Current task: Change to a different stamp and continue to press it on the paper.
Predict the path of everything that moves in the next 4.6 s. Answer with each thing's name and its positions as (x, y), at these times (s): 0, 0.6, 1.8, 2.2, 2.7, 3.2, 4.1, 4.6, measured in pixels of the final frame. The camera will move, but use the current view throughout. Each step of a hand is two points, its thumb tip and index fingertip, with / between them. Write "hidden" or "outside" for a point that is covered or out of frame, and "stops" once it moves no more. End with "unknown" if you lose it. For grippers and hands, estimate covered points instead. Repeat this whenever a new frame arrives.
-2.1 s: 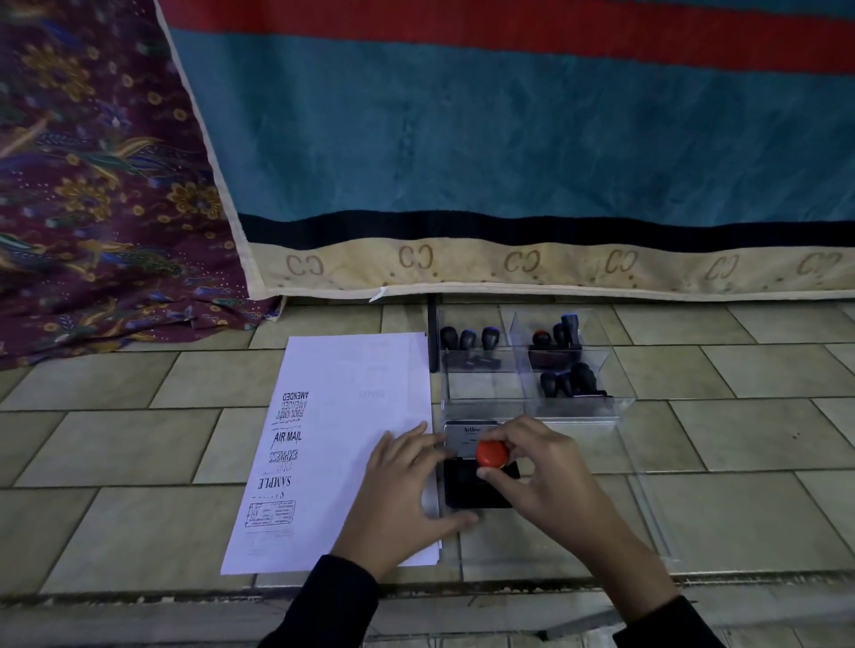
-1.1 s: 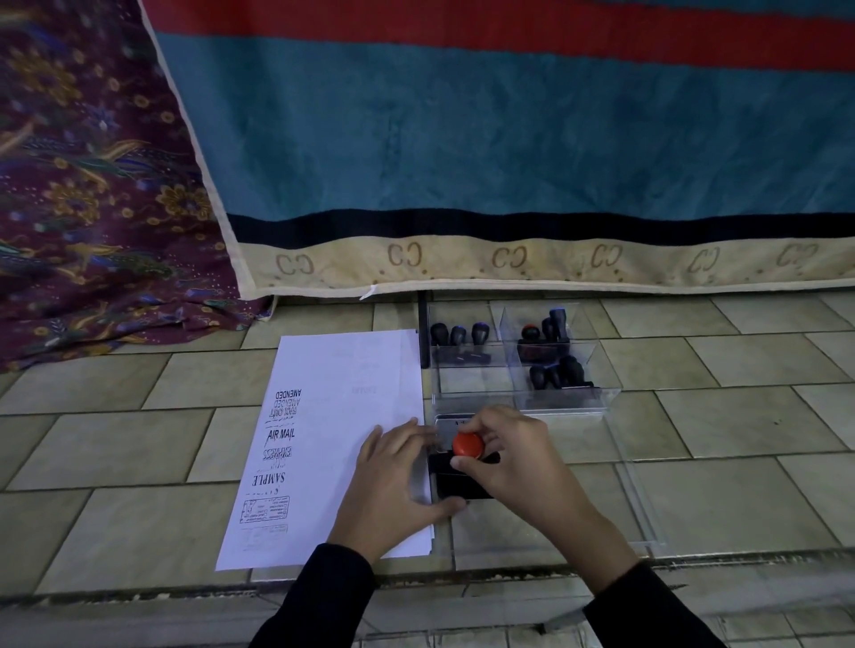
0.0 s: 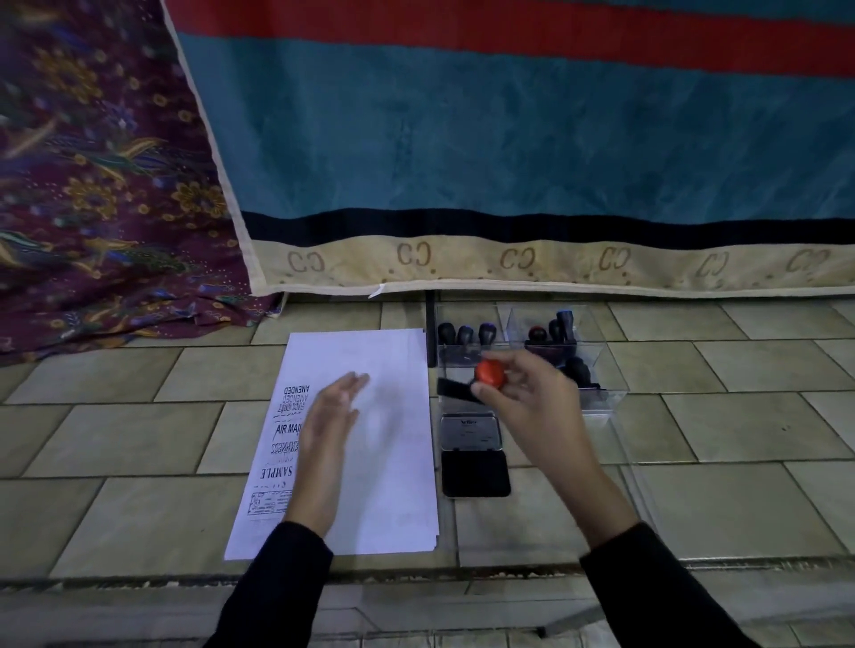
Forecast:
red-topped rubber stamp: (480, 379) (306, 355) (462, 421) (482, 453) (478, 455) (479, 458) (332, 342) (300, 346)
left hand: (344, 390)/(356, 373) (281, 423)/(275, 400) (394, 448)/(380, 404) (471, 498)/(449, 433) (474, 500)/(449, 432) (473, 501)/(449, 433) (290, 403)/(271, 382) (294, 404)/(277, 384)
right hand: (470, 386)/(477, 352) (306, 352)/(305, 333) (455, 427)/(456, 399) (469, 463)/(468, 435) (466, 469)/(465, 438) (467, 471)/(468, 440) (328, 342)/(326, 318) (296, 343)/(293, 330)

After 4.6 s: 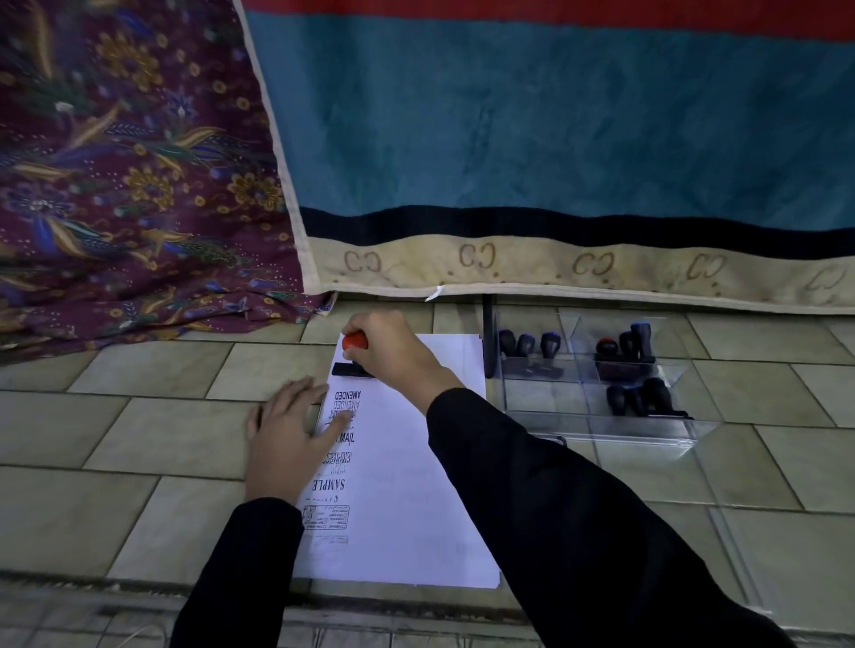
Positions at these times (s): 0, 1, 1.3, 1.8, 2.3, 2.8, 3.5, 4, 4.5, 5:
red-topped rubber stamp: (355, 353) (351, 370) (353, 363) (544, 331) (536, 387) (527, 397) stops
purple-topped rubber stamp: (549, 349) (549, 349) (549, 349) (549, 349) (549, 349) (548, 347) (547, 346) (554, 369) (551, 482) (556, 489)
left hand: (346, 412)/(327, 388) (347, 414)/(328, 388) (346, 413)/(327, 389) (340, 407)/(321, 382) (430, 433)/(422, 399) (495, 458)/(495, 432) (483, 450)/(499, 437) (537, 506)/(507, 436) (548, 545)/(512, 448) (546, 540)/(512, 450)
right hand: (350, 348)/(347, 334) (351, 372)/(348, 351) (353, 364)/(351, 346) (541, 317)/(546, 304) (533, 374)/(536, 365) (555, 349)/(543, 351) (552, 333)/(553, 332) (552, 376)/(552, 347) (545, 496)/(540, 466) (550, 503)/(547, 478)

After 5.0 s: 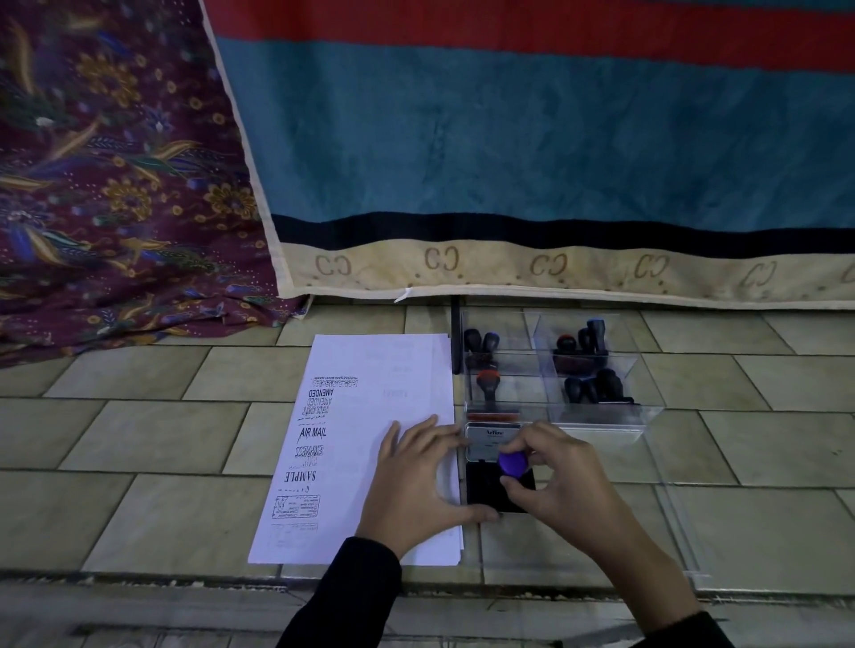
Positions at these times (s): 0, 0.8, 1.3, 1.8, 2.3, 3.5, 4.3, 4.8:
purple-topped rubber stamp: (512, 470) (328, 348) (315, 355) (416, 341) (500, 462) (347, 344) (319, 350) (321, 345)
left hand: (502, 517)/(474, 438) (321, 393)/(303, 374) (321, 393)/(303, 373) (321, 386)/(307, 370) (497, 512)/(472, 431) (330, 396)/(305, 373) stops
right hand: (505, 483)/(501, 459) (330, 344)/(330, 332) (323, 350)/(323, 342) (415, 341)/(420, 313) (488, 468)/(492, 443) (348, 341)/(348, 332) (334, 347)/(329, 348) (334, 349)/(329, 342)

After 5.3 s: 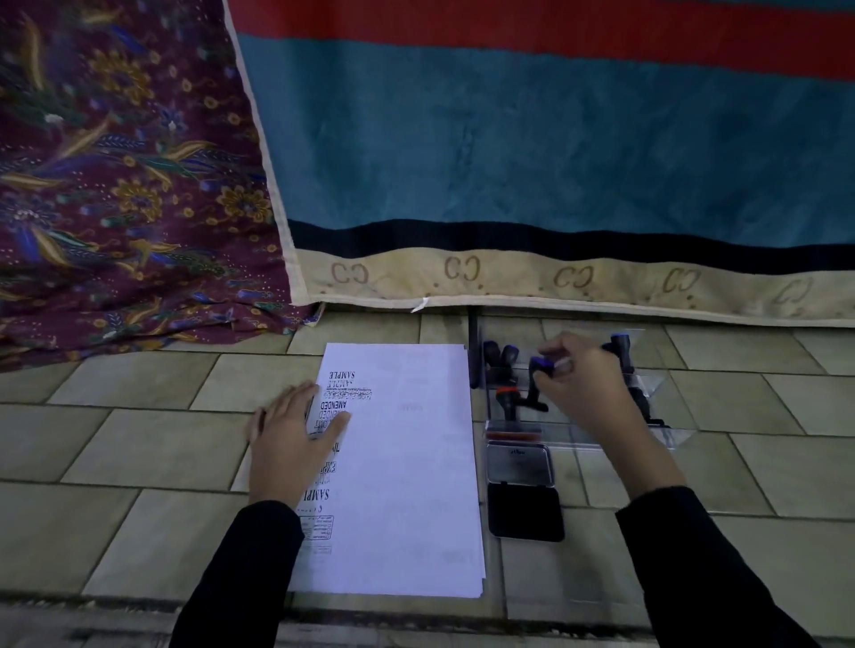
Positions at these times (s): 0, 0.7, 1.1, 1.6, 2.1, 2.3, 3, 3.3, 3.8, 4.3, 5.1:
purple-topped rubber stamp: (538, 378) (533, 400) stops
purple-topped rubber stamp: (492, 355) (492, 355) (491, 353) (521, 373) (532, 499) (533, 502) (440, 374) (358, 352) (332, 352) (425, 328) (530, 496)
left hand: (342, 411)/(315, 383) (352, 411)/(344, 383) (527, 540)/(493, 441) (531, 540)/(499, 456) (528, 538)/(497, 456) (528, 540)/(496, 457) (343, 407)/(331, 384) (347, 407)/(326, 383) (346, 406)/(326, 381) (339, 399)/(322, 379) (519, 540)/(495, 450)
right hand: (538, 374)/(541, 355) (523, 335)/(517, 340) (490, 344)/(495, 341) (521, 378)/(527, 350) (524, 512)/(522, 480) (524, 511)/(523, 483) (436, 376)/(436, 350) (359, 352)/(353, 335) (342, 348)/(333, 339) (423, 330)/(429, 309) (517, 498)/(521, 480)

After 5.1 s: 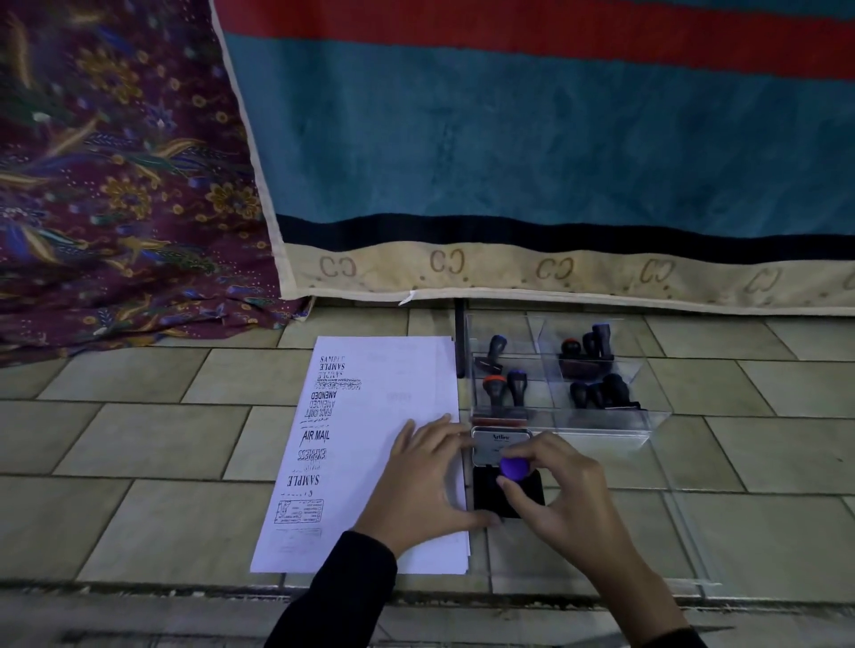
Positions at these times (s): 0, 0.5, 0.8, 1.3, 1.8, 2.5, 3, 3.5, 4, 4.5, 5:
purple-topped rubber stamp: (512, 474) (514, 490) (494, 424) (340, 333) (324, 334) (370, 303) (539, 405) (544, 369) (539, 379) (540, 392) (540, 392)
left hand: (503, 517)/(480, 435) (504, 519)/(483, 435) (381, 399)/(371, 375) (330, 392)/(311, 371) (331, 391)/(311, 369) (329, 393)/(309, 371) (340, 401)/(332, 381) (429, 445)/(428, 421) stops
right hand: (500, 477)/(504, 459) (499, 496)/(507, 475) (485, 441)/(488, 409) (346, 334)/(340, 318) (335, 332)/(331, 330) (380, 309)/(379, 289) (543, 404)/(543, 382) (546, 362)/(542, 347) (537, 367)/(535, 359) (529, 342)/(526, 349) (492, 339)/(499, 335)

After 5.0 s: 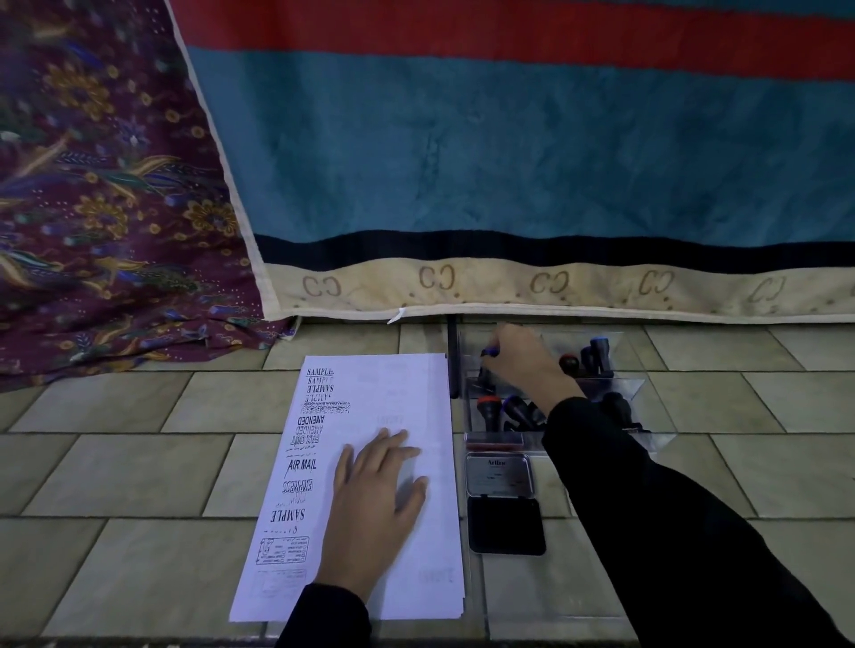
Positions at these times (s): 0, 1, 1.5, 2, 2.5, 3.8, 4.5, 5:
blue-topped rubber stamp: (488, 365) (512, 505) (510, 498) (338, 548) (311, 590) (502, 517) (388, 541) (316, 564)
left hand: (423, 476)/(422, 452) (503, 558)/(477, 474) (434, 485)/(418, 446) (282, 466)/(282, 444) (283, 464)/(281, 445) (500, 551)/(472, 480) (302, 478)/(306, 449) (298, 481)/(305, 454)
right hand: (486, 357)/(493, 352) (501, 511)/(499, 486) (503, 502)/(501, 472) (325, 549)/(330, 523) (298, 591)/(306, 561) (492, 521)/(495, 506) (372, 543)/(380, 520) (305, 560)/(314, 538)

